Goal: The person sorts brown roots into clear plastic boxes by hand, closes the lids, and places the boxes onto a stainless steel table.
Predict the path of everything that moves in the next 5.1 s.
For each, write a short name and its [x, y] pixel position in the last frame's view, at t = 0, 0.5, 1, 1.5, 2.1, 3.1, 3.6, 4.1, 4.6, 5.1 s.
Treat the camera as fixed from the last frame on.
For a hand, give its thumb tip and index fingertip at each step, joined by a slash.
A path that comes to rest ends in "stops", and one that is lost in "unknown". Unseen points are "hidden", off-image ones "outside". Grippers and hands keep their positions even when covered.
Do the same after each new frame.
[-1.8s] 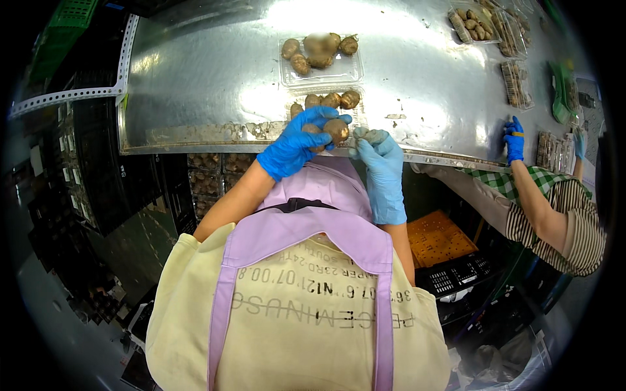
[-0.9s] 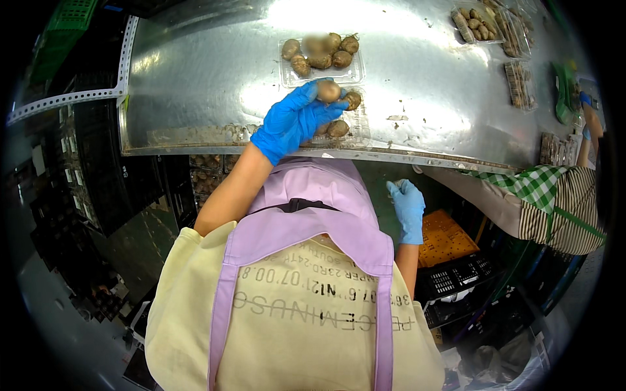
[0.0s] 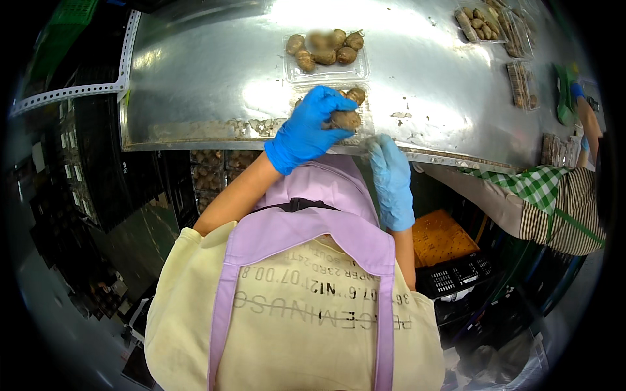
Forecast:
brown taro root: [345, 120] [322, 68] stops
brown taro root: [341, 125] [341, 125] [341, 120] [352, 120] [345, 71] stops
brown taro root: [323, 122] [323, 122] [323, 122] [323, 122] [323, 122] [333, 125] [295, 88] [298, 72] stops
brown taro root: [317, 103] [317, 103] [317, 103] [317, 103] [317, 103] [317, 103] [317, 103] [317, 103] [336, 116] [289, 130]
left hand: [350, 133]/[354, 106] [325, 80]/[327, 58] [320, 95]/[323, 76] [336, 130]/[342, 108] [298, 121]/[300, 111] [328, 136]/[328, 109] [300, 96]/[295, 76] [303, 81]/[302, 59] [323, 112]/[332, 105] [292, 109]/[304, 106]
right hand: [369, 145]/[370, 146] [362, 136]/[366, 128] [344, 130]/[346, 114] [353, 126]/[354, 105] [334, 118]/[327, 102] [349, 123]/[331, 126] [345, 115]/[346, 101] [337, 120]/[339, 97] [331, 132]/[336, 106] [325, 119]/[341, 98]

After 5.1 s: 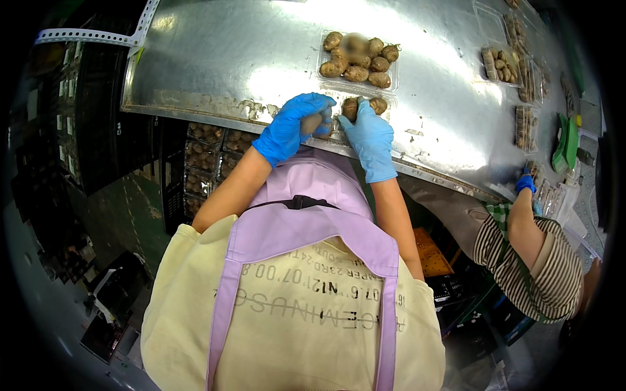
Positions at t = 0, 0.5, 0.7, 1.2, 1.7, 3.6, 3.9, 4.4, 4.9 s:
brown taro root: [311, 123] [321, 117] [324, 133] [323, 132] [287, 123] [303, 121] hidden hidden hidden
brown taro root: [350, 109] [348, 111] [349, 112] [342, 112] [304, 104] [320, 111] [330, 102] hidden hidden
brown taro root: [323, 107] [323, 107] [323, 107] [323, 107] [323, 107] [331, 100] [366, 107] [371, 120] [361, 119]
left hand: [321, 103]/[332, 103] [346, 117]/[350, 99] [340, 112]/[352, 100] [333, 104]/[344, 103] [297, 94]/[311, 85] [306, 90]/[323, 89] [339, 114]/[340, 91] [365, 132]/[373, 107] [363, 129]/[365, 108]
right hand: [343, 120]/[362, 104] [355, 125]/[366, 102] [362, 126]/[366, 109] [356, 124]/[354, 120] [329, 131]/[339, 124] [331, 117]/[335, 95] [361, 121]/[374, 95] [367, 130]/[380, 106] [372, 129]/[377, 115]

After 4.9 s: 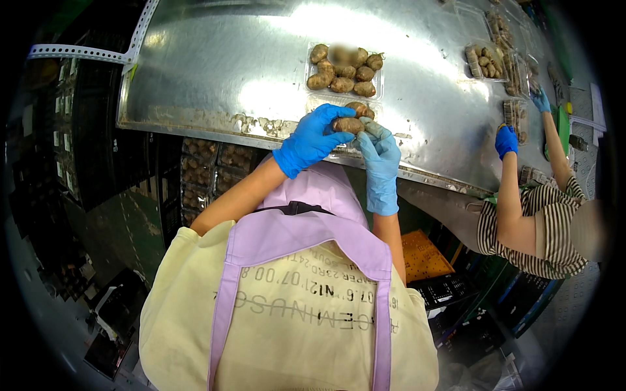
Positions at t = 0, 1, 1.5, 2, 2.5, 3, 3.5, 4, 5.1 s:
clear plastic clamshell box of roots: [342, 99] [342, 99] [342, 99] [343, 97] [344, 106] [344, 126] [390, 131] [477, 120] [500, 114]
brown taro root: [347, 126] [354, 130] [332, 131] hidden hidden hidden hidden hidden hidden
left hand: [351, 136]/[352, 116] [353, 138]/[358, 121] [333, 135]/[341, 119] [302, 52]/[315, 58] [282, 59]/[322, 67] [300, 88]/[308, 79] [373, 117]/[359, 89] [382, 110]/[367, 81] [221, 175]/[224, 170]
right hand: [360, 136]/[364, 122] [374, 134]/[371, 129] [399, 195]/[408, 184] [399, 69]/[384, 71] [422, 98]/[383, 85] [405, 105]/[385, 93] [410, 135]/[392, 118] [488, 136]/[481, 125] [361, 149]/[363, 139]

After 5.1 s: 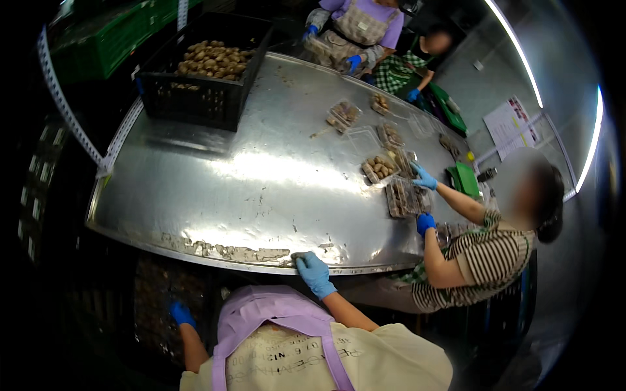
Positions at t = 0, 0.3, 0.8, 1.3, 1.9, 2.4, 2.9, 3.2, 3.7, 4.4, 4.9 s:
clear plastic clamshell box of roots: hidden hidden hidden hidden hidden [194, 290] [164, 294] [141, 311] [274, 216] [287, 215] [287, 215]
left hand: [175, 300]/[176, 296] [183, 289]/[185, 286] [183, 282]/[182, 282] [182, 284]/[180, 283] [179, 282]/[179, 275] [179, 282]/[183, 279] [148, 304]/[155, 300] [123, 329]/[126, 319] [247, 227]/[249, 221] [278, 188]/[290, 174] [306, 201]/[303, 199]
right hand: [299, 261]/[299, 254] [298, 259]/[298, 259] [300, 262]/[300, 260] [300, 263]/[300, 259] [300, 264]/[300, 261] [301, 264]/[301, 261] [299, 264]/[300, 262] [303, 241]/[298, 238] [298, 235]/[294, 234] [283, 258]/[286, 258] [336, 198]/[322, 203]

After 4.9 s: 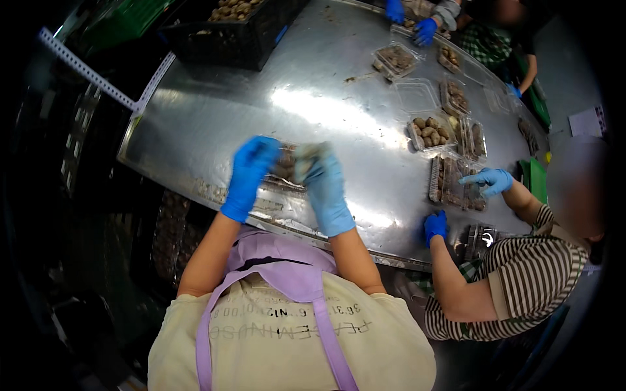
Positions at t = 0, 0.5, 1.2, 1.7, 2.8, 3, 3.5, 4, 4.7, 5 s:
clear plastic clamshell box of roots: [287, 164] [287, 164] [282, 192] [289, 196] [294, 194] [285, 185] [283, 188] [285, 192] [278, 191] [278, 191]
brown taro root: hidden hidden hidden hidden hidden hidden hidden [270, 185] [268, 172] [291, 181]
left hand: [274, 149]/[278, 147] [337, 231]/[333, 226] [244, 156]/[260, 154] [264, 154]/[280, 156] [282, 164]/[283, 157] [266, 158]/[267, 154] [247, 177]/[249, 173] [275, 191]/[268, 181] [260, 161]/[275, 160] [283, 173]/[291, 170]
right hand: [315, 151]/[295, 155] [364, 136]/[357, 112] [309, 200]/[316, 197] [269, 168]/[277, 162] [307, 173]/[316, 170] [338, 168]/[347, 135] [336, 174]/[334, 157] [324, 156]/[317, 148] [322, 165]/[316, 158] [313, 187]/[313, 179]

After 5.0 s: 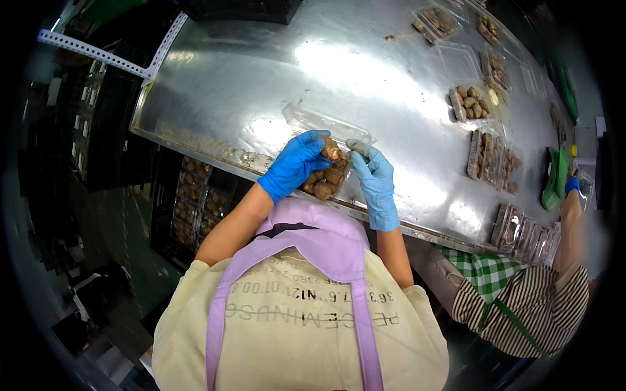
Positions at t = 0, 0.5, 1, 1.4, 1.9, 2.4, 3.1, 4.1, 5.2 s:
brown taro root: [329, 149] [354, 181] [359, 201] [345, 197] [337, 195] [330, 175] [326, 109] [325, 94] [325, 94]
brown taro root: hidden hidden hidden hidden hidden hidden [327, 153] [327, 157] [343, 191]
left hand: [320, 140]/[328, 135] [351, 182]/[355, 166] [358, 196]/[366, 191] [345, 204]/[357, 193] [333, 206]/[349, 194] [328, 161]/[337, 164] [331, 118]/[331, 108] [323, 159]/[334, 154] [341, 178]/[340, 182]
right hand: [353, 156]/[352, 146] [365, 193]/[367, 185] [366, 216]/[365, 214] [367, 244]/[375, 240] [345, 204]/[349, 203] [345, 192]/[336, 191] [358, 193]/[351, 196] [351, 194]/[344, 199] [344, 198]/[352, 187]

